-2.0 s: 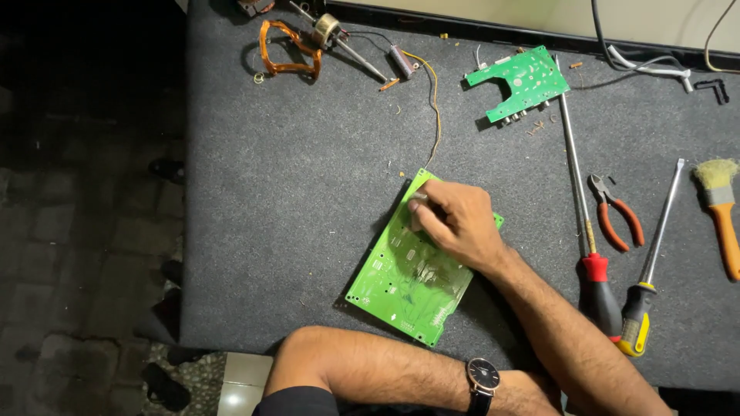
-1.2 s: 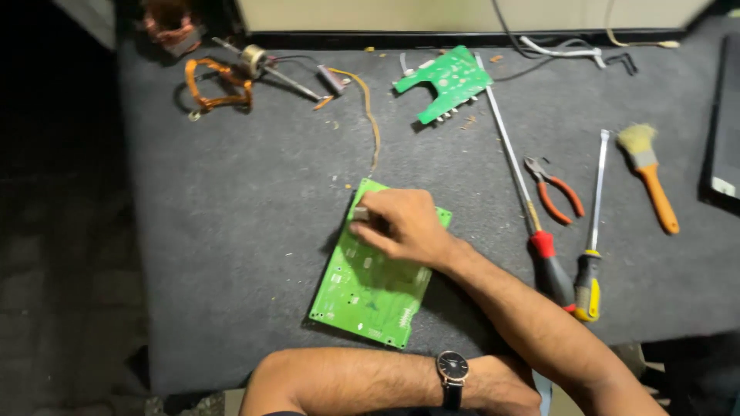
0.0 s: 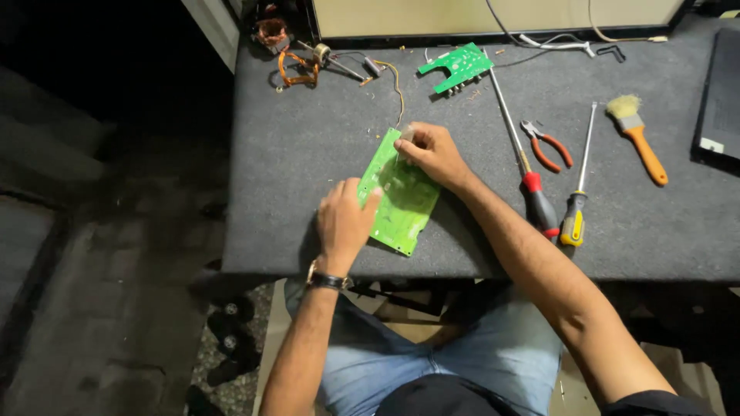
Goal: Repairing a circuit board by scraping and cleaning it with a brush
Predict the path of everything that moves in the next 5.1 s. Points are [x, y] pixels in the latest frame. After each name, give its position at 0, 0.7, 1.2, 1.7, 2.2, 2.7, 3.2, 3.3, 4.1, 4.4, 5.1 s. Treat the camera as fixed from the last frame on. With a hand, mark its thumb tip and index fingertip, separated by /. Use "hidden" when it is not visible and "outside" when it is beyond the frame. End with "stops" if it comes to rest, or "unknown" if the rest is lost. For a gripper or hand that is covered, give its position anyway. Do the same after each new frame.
large light green circuit board: [398, 194] [409, 196] [428, 174] stops
small metal scraper blade: [407, 135] [422, 133] [441, 123] [431, 122] [430, 127] stops
left hand: [373, 193]/[360, 188] [384, 183]/[370, 193] [403, 149]/[392, 160] [399, 148]/[391, 159] [399, 147]/[391, 159] stops
right hand: [394, 147]/[401, 154] [408, 139]/[413, 149] [431, 125]/[434, 130] [421, 124]/[429, 134] [419, 130]/[426, 138] [417, 130]/[422, 139] [416, 134]/[423, 141] stops

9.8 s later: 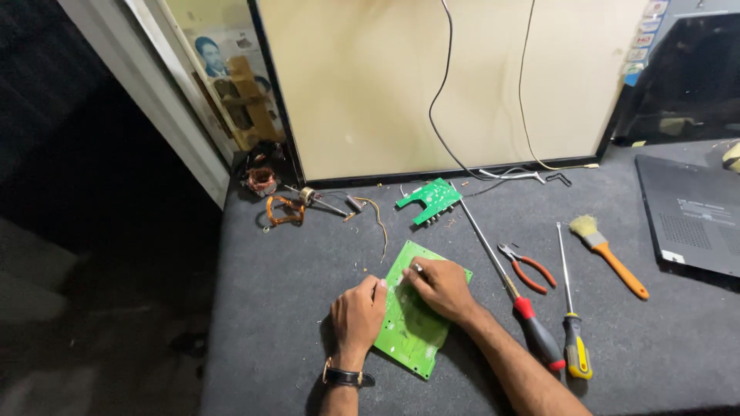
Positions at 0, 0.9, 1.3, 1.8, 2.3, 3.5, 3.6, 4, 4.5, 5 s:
orange-handled paintbrush: [607, 254] [607, 254] [607, 254] [607, 254] [592, 270] [351, 242] [357, 250] [339, 244] [374, 264] [374, 264]
small metal scraper blade: [416, 267] [436, 258] [425, 261] [423, 260] [420, 260] [430, 249] [430, 253] [425, 252] [419, 258] [420, 257]
left hand: [383, 280]/[375, 295] [382, 282]/[380, 294] [375, 279]/[376, 281] [590, 280]/[593, 276] [607, 266]/[609, 275] [367, 249]/[365, 250] [369, 249]/[367, 250] [347, 233]/[341, 239] [382, 257]/[377, 258] [383, 262]/[378, 259]
right hand: [407, 267]/[420, 277] [420, 257]/[424, 267] [413, 263]/[420, 270] [414, 262]/[423, 267] [411, 263]/[420, 273] [416, 249]/[417, 259] [417, 248]/[418, 258] [409, 253]/[415, 262] [405, 260]/[414, 267] [405, 263]/[413, 271]

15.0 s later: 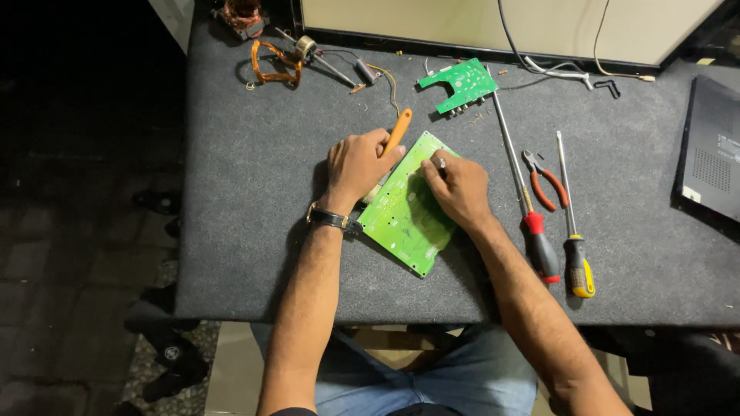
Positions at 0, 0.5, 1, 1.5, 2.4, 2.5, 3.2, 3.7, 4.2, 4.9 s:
large light green circuit board: [421, 205] [420, 204] [422, 204] [420, 205] [421, 204] [423, 205] [404, 277] [412, 277] [414, 281] [411, 283]
orange-handled paintbrush: [386, 156] [386, 156] [387, 155] [386, 156] [386, 156] [385, 155] [364, 143] [411, 210] [383, 247] [366, 254]
small metal scraper blade: [439, 163] [437, 165] [437, 163] [437, 164] [469, 151] [467, 152] [468, 246] [472, 244] [466, 234] [473, 252]
left hand: [402, 151]/[390, 151] [403, 151]/[391, 151] [401, 151]/[391, 151] [402, 151]/[391, 151] [402, 150]/[391, 151] [401, 148]/[390, 151] [379, 131]/[373, 142] [435, 216]/[426, 204] [402, 249]/[395, 242] [384, 251]/[378, 242]
right hand: [426, 163]/[437, 172] [425, 165]/[436, 174] [424, 164]/[435, 173] [425, 164]/[436, 174] [456, 143]/[459, 159] [455, 143]/[455, 158] [472, 237]/[464, 255] [471, 238]/[463, 251] [468, 240]/[461, 231] [465, 249]/[459, 236]

